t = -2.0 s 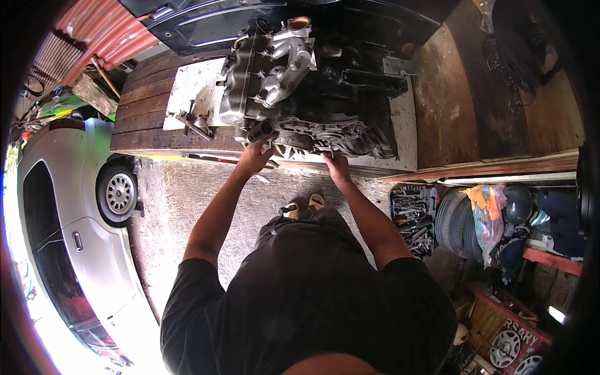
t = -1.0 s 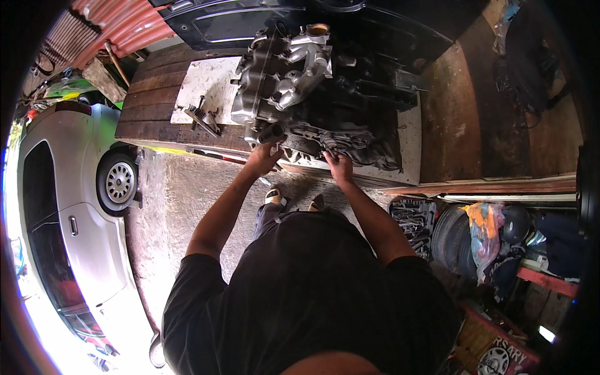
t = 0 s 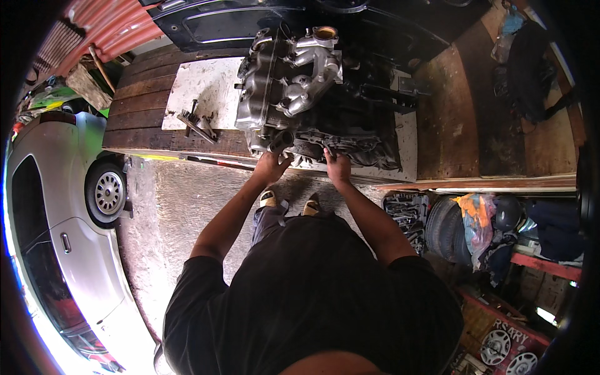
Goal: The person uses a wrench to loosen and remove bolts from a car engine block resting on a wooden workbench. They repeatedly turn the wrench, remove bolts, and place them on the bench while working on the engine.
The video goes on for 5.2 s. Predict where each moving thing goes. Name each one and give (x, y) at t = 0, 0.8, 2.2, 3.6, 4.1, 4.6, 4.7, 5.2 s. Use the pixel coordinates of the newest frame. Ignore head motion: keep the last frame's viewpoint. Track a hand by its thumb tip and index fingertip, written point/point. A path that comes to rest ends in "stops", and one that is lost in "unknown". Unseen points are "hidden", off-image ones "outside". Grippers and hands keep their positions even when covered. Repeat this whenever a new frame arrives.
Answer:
silver wrench: (331, 152) (331, 148) (329, 158) (234, 129) (231, 115) (231, 114) (232, 115) (243, 136)
left hand: (292, 159)/(289, 144) (292, 159)/(290, 143) (277, 161)/(272, 146) (196, 151)/(192, 141) (193, 138)/(188, 129) unknown
right hand: (325, 150)/(329, 153) (323, 147)/(327, 155) (322, 160)/(327, 158) (229, 135)/(238, 136) (227, 122)/(234, 122) (226, 120)/(234, 120) (227, 122)/(235, 121) (245, 142)/(245, 144)

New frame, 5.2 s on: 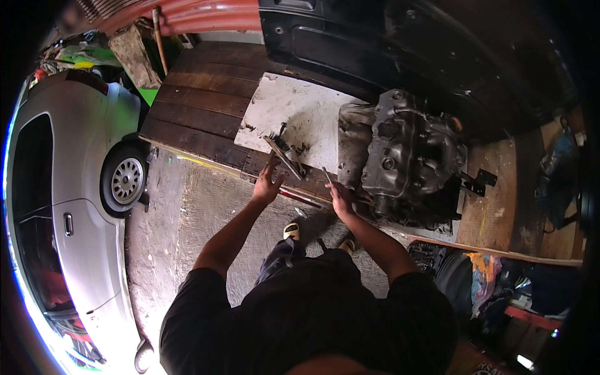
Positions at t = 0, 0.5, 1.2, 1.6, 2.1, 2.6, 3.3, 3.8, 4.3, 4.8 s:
silver wrench: (328, 178) (369, 213) (402, 221) (409, 220) (405, 218) (406, 225) (406, 222) (412, 218) stops
left hand: (283, 177)/(278, 163) (331, 194)/(330, 178) (382, 222)/(380, 215) (391, 221)/(390, 210) (389, 218)/(389, 209) (400, 221)/(400, 210) (395, 216)/(395, 206) stops
right hand: (330, 185)/(327, 186) (374, 222)/(370, 219) (406, 233)/(405, 227) (412, 231)/(411, 223) (410, 230)/(409, 225) (410, 236)/(410, 231) (412, 232)/(412, 227) (417, 226)/(418, 221) stops

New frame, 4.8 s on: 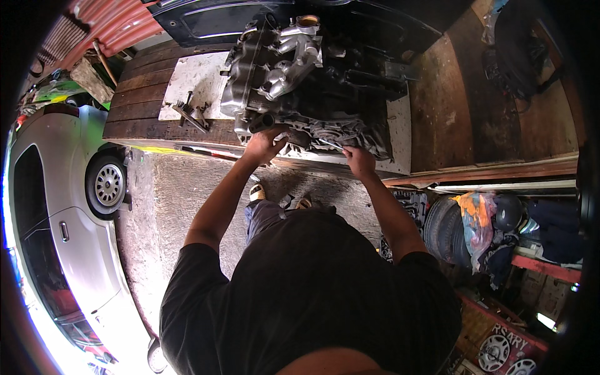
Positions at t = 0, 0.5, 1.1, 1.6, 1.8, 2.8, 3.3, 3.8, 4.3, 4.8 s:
left hand: (287, 139)/(288, 131) (287, 140)/(288, 132) (286, 142)/(288, 132) (285, 146)/(288, 134) (285, 145)/(289, 133) (284, 151)/(287, 135) (286, 150)/(288, 133) (287, 145)/(290, 131) stops
right hand: (344, 152)/(345, 148) (343, 151)/(345, 147) (345, 148)/(350, 149) (346, 150)/(350, 151) (346, 151)/(349, 151) (345, 155)/(348, 157) (344, 155)/(346, 157) (347, 155)/(353, 157) (339, 155)/(348, 155) (342, 148)/(352, 152)

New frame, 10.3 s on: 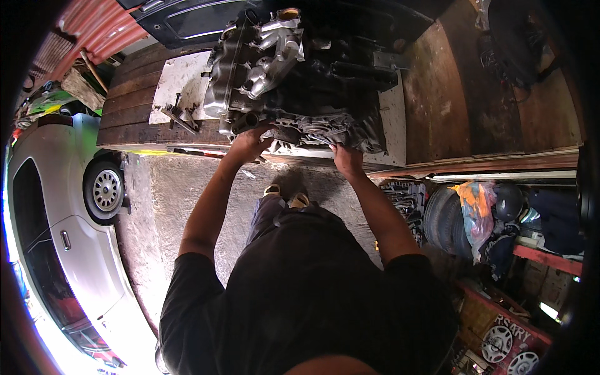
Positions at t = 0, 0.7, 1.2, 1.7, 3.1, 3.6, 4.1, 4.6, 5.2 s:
silver wrench: (329, 142) (329, 142) (330, 136) (325, 140) (318, 146) (319, 144) (322, 147) (322, 146) (327, 140)
right hand: (332, 146)/(339, 150) (330, 146)/(340, 150) (339, 149)/(344, 149) (335, 156)/(335, 153) (327, 152)/(331, 153) (328, 151)/(331, 151) (332, 152)/(335, 155) (330, 155)/(332, 162) (337, 143)/(346, 144)

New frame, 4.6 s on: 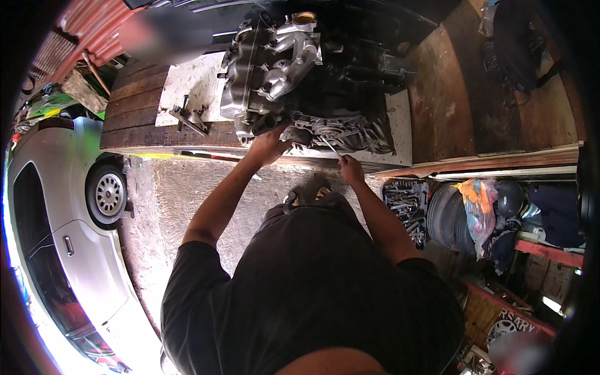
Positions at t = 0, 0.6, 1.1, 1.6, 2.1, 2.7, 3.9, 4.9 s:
right hand: (340, 156)/(341, 163) (347, 144)/(355, 146) (339, 142)/(341, 143) (347, 156)/(346, 151) (338, 159)/(337, 160) (332, 154)/(332, 157) (350, 144)/(348, 141) (332, 154)/(330, 163)

